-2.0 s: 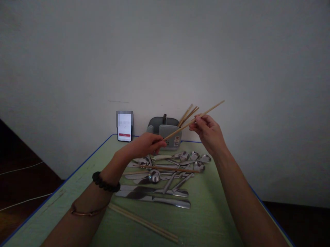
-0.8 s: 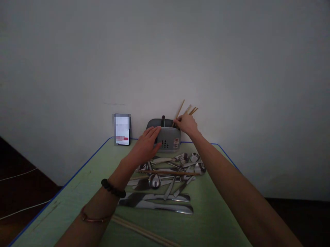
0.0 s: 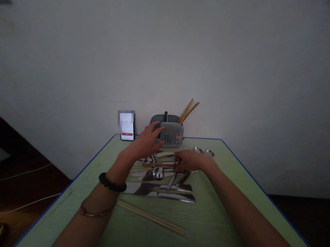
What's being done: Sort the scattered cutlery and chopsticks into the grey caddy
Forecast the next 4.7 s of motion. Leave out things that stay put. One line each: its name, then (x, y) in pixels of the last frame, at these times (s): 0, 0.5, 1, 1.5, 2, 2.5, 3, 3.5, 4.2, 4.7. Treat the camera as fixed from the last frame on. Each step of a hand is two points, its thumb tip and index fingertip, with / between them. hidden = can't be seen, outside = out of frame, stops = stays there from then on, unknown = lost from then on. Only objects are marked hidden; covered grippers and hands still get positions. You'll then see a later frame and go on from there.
wooden chopstick: (174, 165) (175, 149) (185, 142) (210, 135) (214, 131) (207, 136) (208, 133) (203, 133) (208, 134) (212, 134)
left hand: (161, 143)/(164, 129) (158, 151)/(158, 156) (161, 139)/(163, 141) (171, 137)/(172, 137) (168, 133)/(168, 135) (168, 146)/(164, 153) (170, 144)/(166, 150) (164, 140)/(164, 143) (161, 140)/(161, 140) (159, 138)/(161, 139)
right hand: (178, 171)/(176, 165) (181, 152)/(182, 155) (188, 144)/(188, 149) (188, 139)/(185, 142) (185, 135)/(183, 137) (178, 144)/(177, 145) (180, 143)/(178, 143) (180, 138)/(176, 138) (186, 137)/(182, 136) (187, 134)/(184, 135)

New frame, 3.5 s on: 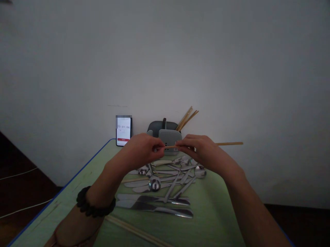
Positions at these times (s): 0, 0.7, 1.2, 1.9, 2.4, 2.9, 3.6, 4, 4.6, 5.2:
wooden chopstick: (204, 145) (209, 145) (212, 145) (208, 145) (203, 144) (209, 155) (219, 149) (218, 149) (209, 145) (217, 143)
left hand: (162, 149)/(162, 151) (159, 148)/(159, 148) (157, 146)/(159, 146) (165, 146)/(164, 146) (164, 167)/(167, 175) (161, 152)/(159, 155) (172, 148)/(161, 158) (166, 153)/(149, 163) (164, 152)/(160, 160) (170, 141)/(173, 141)
right hand: (178, 148)/(174, 147) (184, 146)/(180, 145) (186, 143)/(183, 143) (181, 146)/(175, 145) (177, 157)/(174, 158) (177, 153)/(177, 157) (180, 150)/(180, 152) (173, 154)/(176, 156) (175, 151)/(174, 151) (185, 142)/(181, 143)

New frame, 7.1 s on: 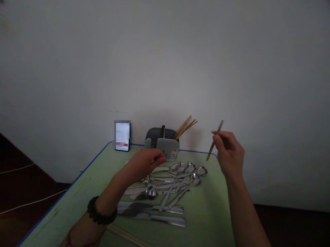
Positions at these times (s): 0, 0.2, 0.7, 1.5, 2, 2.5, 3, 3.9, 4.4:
wooden chopstick: (215, 140) (218, 138) (179, 171) (180, 159) (199, 157) (223, 136) (213, 133) hidden hidden
left hand: (164, 158)/(161, 162) (166, 158)/(165, 157) (166, 151)/(168, 141) (162, 149)/(166, 147) (166, 157)/(164, 160) (160, 156)/(162, 156) (160, 160)/(161, 159) unknown
right hand: (215, 135)/(213, 132) (224, 132)/(220, 132) (173, 158)/(172, 164) (174, 158)/(171, 164) (180, 157)/(177, 157) (231, 132)/(226, 132) (218, 129)/(216, 128) (183, 165)/(180, 165) (166, 206)/(163, 195)

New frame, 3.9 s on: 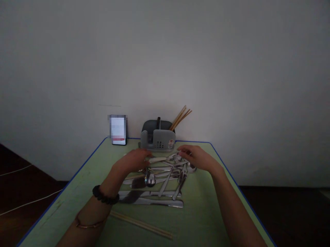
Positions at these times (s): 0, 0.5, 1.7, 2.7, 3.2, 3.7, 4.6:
wrapped pair of disposable chopsticks: (137, 176) hidden (141, 152) (161, 152) (160, 153) (162, 153) (173, 146)
right hand: (180, 153)/(177, 153) (165, 190)/(162, 181) (173, 160)/(171, 150) (182, 135)/(175, 137) (176, 140)/(174, 142) (177, 139)/(176, 140) (193, 129)/(195, 124)

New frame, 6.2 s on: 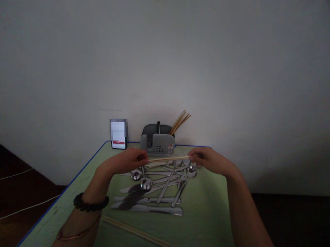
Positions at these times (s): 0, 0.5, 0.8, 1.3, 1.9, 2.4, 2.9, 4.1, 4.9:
wrapped pair of disposable chopsticks: (168, 159) (170, 159) (167, 148) (172, 162) (172, 168) (178, 172) (176, 166) (169, 171) (168, 162)
left hand: (149, 161)/(145, 164) (149, 154)/(146, 157) (152, 142)/(150, 139) (166, 150)/(167, 149) (163, 148)/(163, 147) (159, 158)/(158, 158) (160, 154)/(159, 154) (162, 150)/(161, 150) (153, 144)/(155, 146)
right hand: (189, 158)/(188, 162) (188, 161)/(188, 166) (185, 155)/(185, 162) (175, 174)/(176, 179) (168, 169)/(171, 174) (169, 170)/(174, 177) (170, 163)/(169, 165) (166, 162)/(168, 166) (164, 149)/(164, 151)

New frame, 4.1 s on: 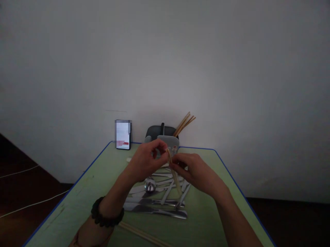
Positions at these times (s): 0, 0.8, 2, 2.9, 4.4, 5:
wrapped pair of disposable chopsticks: (174, 174) (173, 165) (217, 125) (177, 130) hidden hidden
wrapped pair of disposable chopsticks: (141, 235) (141, 235) (141, 235) (141, 235) (141, 235) (148, 217)
left hand: (167, 153)/(166, 153) (159, 146)/(160, 149) (155, 145)/(156, 148) (156, 157)/(159, 148) (152, 203)/(156, 195) (156, 222)/(158, 220)
right hand: (171, 165)/(173, 169) (170, 152)/(170, 154) (233, 121)/(229, 121) (178, 136)/(176, 130) (173, 164)/(171, 162) (171, 166)/(168, 162)

